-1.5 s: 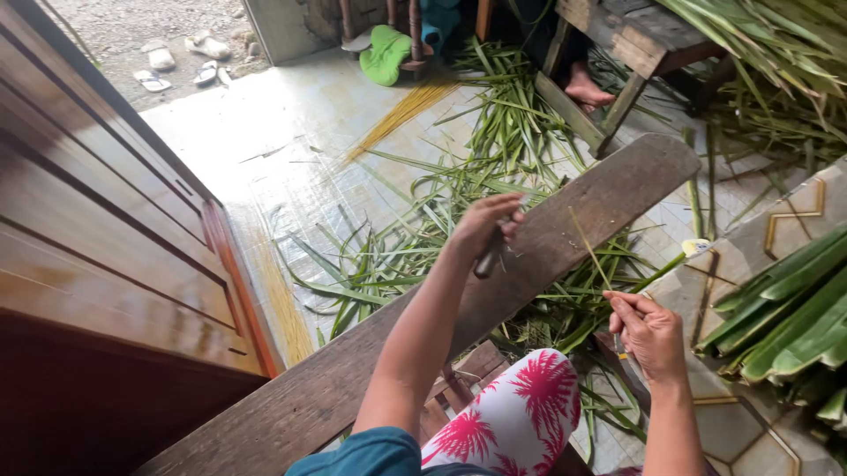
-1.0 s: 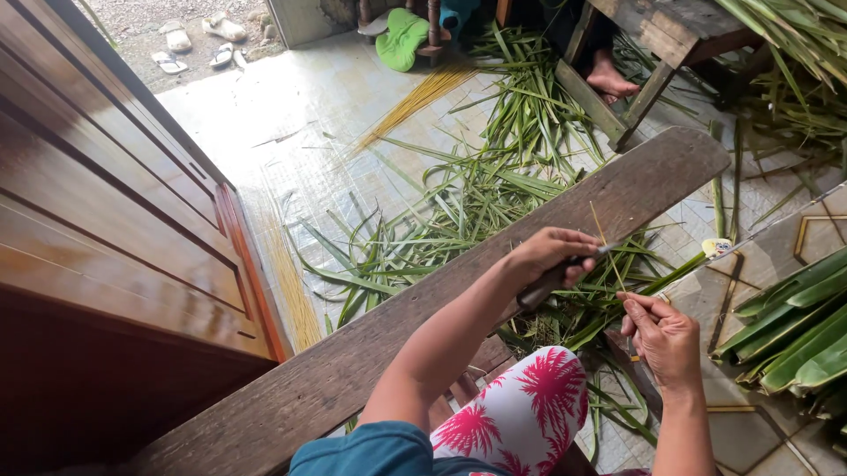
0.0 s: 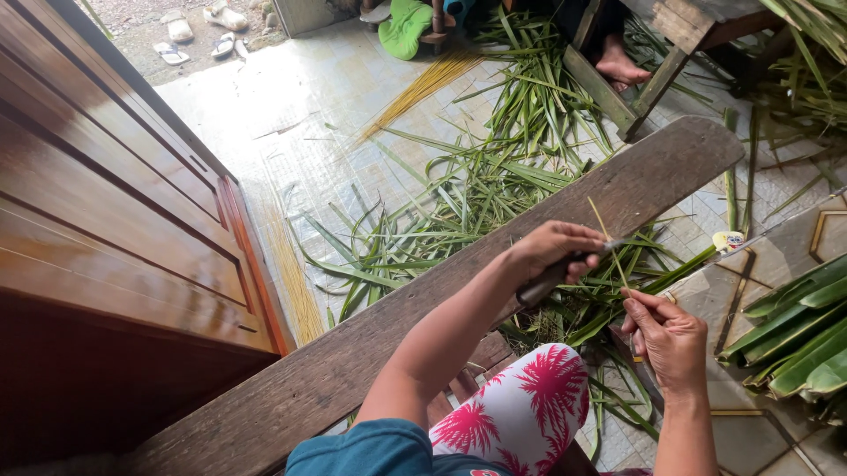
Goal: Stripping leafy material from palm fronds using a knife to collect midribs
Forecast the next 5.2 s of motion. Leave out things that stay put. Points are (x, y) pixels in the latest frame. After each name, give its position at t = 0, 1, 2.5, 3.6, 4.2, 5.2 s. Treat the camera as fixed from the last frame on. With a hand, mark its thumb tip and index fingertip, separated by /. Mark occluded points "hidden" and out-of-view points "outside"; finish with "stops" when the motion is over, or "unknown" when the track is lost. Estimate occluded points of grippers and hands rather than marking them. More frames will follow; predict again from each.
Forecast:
knife with dark wooden handle: (561, 272) (525, 236) (533, 259) (528, 247) (531, 248) (528, 259)
left hand: (598, 247)/(608, 248) (539, 193)/(544, 185) (569, 222)/(580, 215) (558, 209)/(567, 202) (560, 213)/(570, 206) (577, 232)/(593, 226)

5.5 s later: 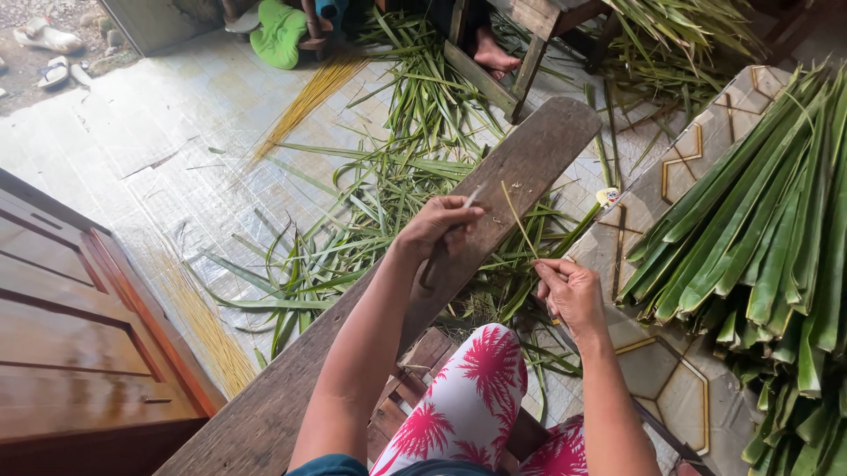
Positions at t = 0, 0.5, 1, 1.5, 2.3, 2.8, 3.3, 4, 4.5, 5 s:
knife with dark wooden handle: (445, 241) (511, 265) (364, 209) (203, 281) (168, 380) (235, 296) (534, 287) (523, 304) stops
thin yellow palm midrib: (524, 235) (512, 248) (483, 232) (190, 193) hidden hidden hidden hidden hidden hidden
left hand: (479, 212)/(483, 207) (526, 279)/(524, 276) (387, 189)/(390, 185) (202, 250)/(197, 259) (192, 358)/(174, 361) (233, 268)/(239, 274) (565, 261)/(574, 261) (554, 288)/(562, 289) (561, 285)/(568, 290) (561, 286)/(568, 290)
right hand: (537, 266)/(533, 260) (528, 290)/(522, 288) (588, 351)/(576, 355) (583, 313)/(580, 315) (593, 310)/(594, 310) (596, 310)/(595, 308) (590, 304)/(584, 306) (741, 370)/(742, 367) outside outside

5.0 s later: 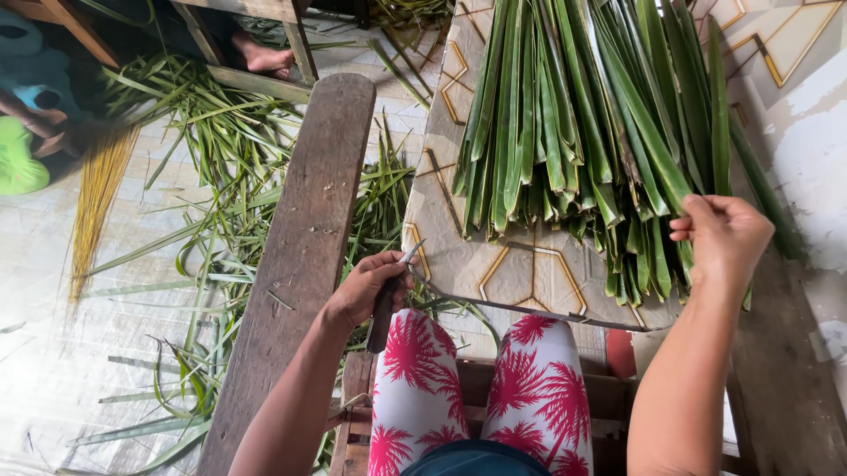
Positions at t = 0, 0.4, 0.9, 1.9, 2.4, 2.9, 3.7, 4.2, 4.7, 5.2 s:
knife with dark wooden handle: (389, 296) (387, 297) (388, 295) (388, 296) (387, 298) (386, 297) (380, 298) (342, 272) (348, 275) (372, 285)
green palm leaflet: (647, 130) (664, 124) (644, 132) (634, 153) stops
palm leaflet with brown-based midrib: (609, 95) (609, 95) (609, 95) (632, 85) (629, 88) (625, 88) (608, 55) (281, 160) (278, 174) (318, 125)
left hand: (406, 264)/(415, 263) (406, 263)/(415, 263) (407, 262)/(414, 262) (406, 263)/(416, 263) (407, 264)/(414, 263) (407, 262)/(415, 265) (399, 261)/(411, 258) (330, 228)/(345, 220) (356, 236)/(354, 238) (372, 241)/(384, 235)
right hand: (687, 195)/(690, 198) (730, 196)/(737, 207) (687, 213)/(694, 201) (695, 185)/(705, 178) (699, 201)/(699, 205) (666, 193)/(705, 177) (685, 178)/(678, 166) (443, 272)/(432, 276) (413, 284)/(399, 277) (390, 235)/(402, 263)

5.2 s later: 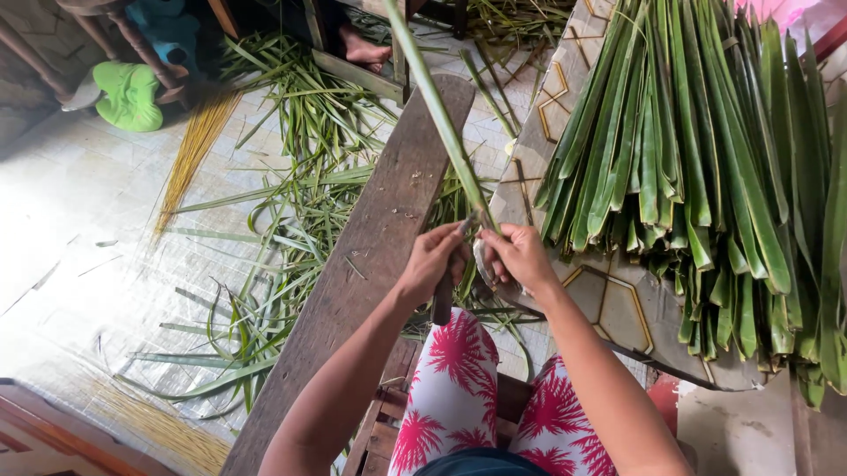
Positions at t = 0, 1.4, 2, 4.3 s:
knife with dark wooden handle: (449, 271) (448, 279) (435, 275) (277, 232)
palm leaflet with brown-based midrib: (437, 112) (363, 119) (359, 133) (513, 249)
left hand: (459, 230)/(469, 227) (463, 240)/(471, 231) (457, 235)/(461, 232) (262, 188)/(266, 188)
right hand: (480, 227)/(485, 256) (476, 237)/(479, 237) (479, 257)/(478, 253) (678, 330)/(678, 288)

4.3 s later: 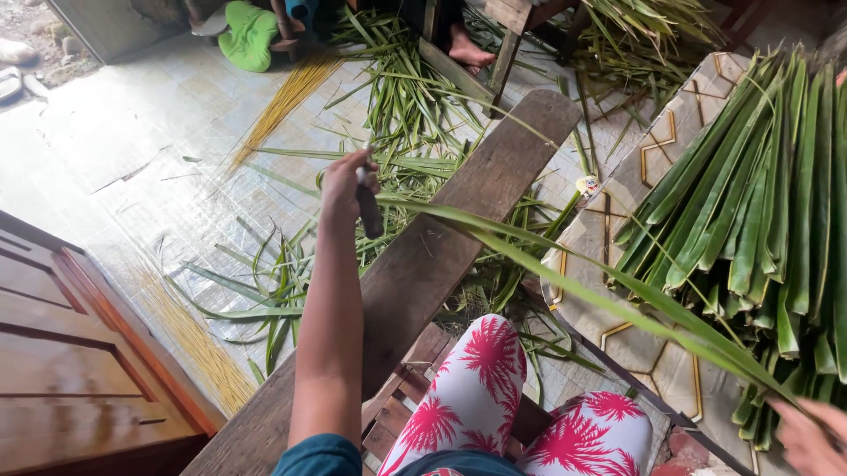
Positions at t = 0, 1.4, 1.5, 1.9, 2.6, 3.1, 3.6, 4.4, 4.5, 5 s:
knife with dark wooden handle: (367, 198) (448, 225) (425, 206) (436, 209) (452, 214) (449, 226) (495, 307) (488, 278) stops
palm leaflet with brown-based midrib: (582, 284) (747, 201) (684, 195) (514, 180) (531, 264) (528, 289) (517, 277) (549, 265) (550, 264) (539, 267)
left hand: (368, 153)/(369, 155) (463, 188)/(460, 182) (437, 169)/(417, 167) (442, 178)/(445, 180) (464, 177)/(470, 174) (464, 190)/(463, 192) (531, 278)/(525, 284) (516, 244)/(519, 246) (520, 245)/(526, 248) (518, 252)/(529, 245)
right hand: (742, 419)/(755, 376) (683, 231)/(674, 236) (660, 236)/(649, 241) (554, 283)/(545, 286) (618, 353)/(605, 354) (630, 389)/(613, 383) (591, 421)/(581, 411) (621, 407)/(618, 394) stops

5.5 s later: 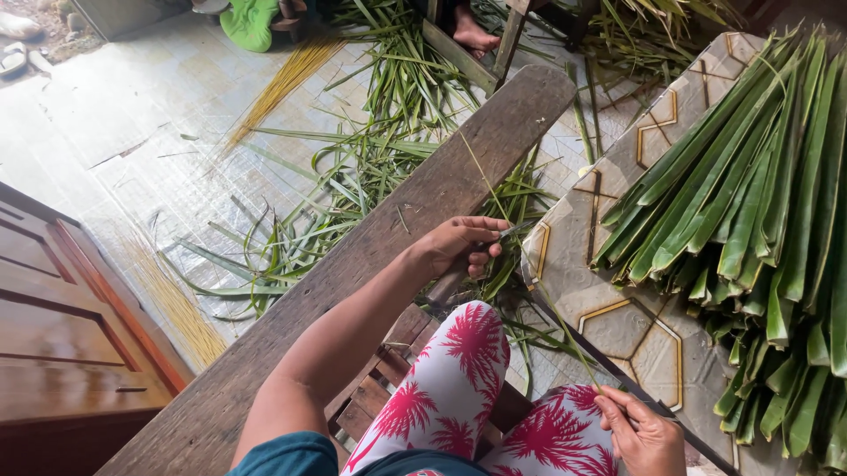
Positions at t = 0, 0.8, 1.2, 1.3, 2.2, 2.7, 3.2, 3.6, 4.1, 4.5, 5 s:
knife with dark wooden handle: (459, 270) (431, 233) (391, 211) (378, 202) (463, 265) (464, 269) (468, 271) (467, 271) (469, 273) (465, 269) (443, 239)
palm leaflet with brown-based midrib: (517, 249) (508, 252) (491, 255) (487, 258) (536, 259) (530, 264) (522, 258) (522, 257) (521, 258) (522, 254) (502, 251)
left hand: (497, 238)/(506, 229) (457, 196)/(463, 187) (409, 171)/(419, 158) (392, 164)/(398, 151) (497, 231)/(508, 222) (501, 233)/(508, 228) (503, 235)/(511, 230) (504, 233)/(509, 230) (505, 234)/(513, 231) (503, 230)/(507, 227) (468, 195)/(471, 192)
right hand: (600, 400)/(599, 385) (600, 402)/(600, 387) (602, 403)/(601, 389) (603, 403)/(603, 389) (599, 401)/(590, 389) (596, 405)/(583, 393) (588, 406)/(573, 399) (583, 408)/(565, 401) (581, 406)/(567, 395) (583, 405)/(573, 390) (578, 413)/(562, 411)

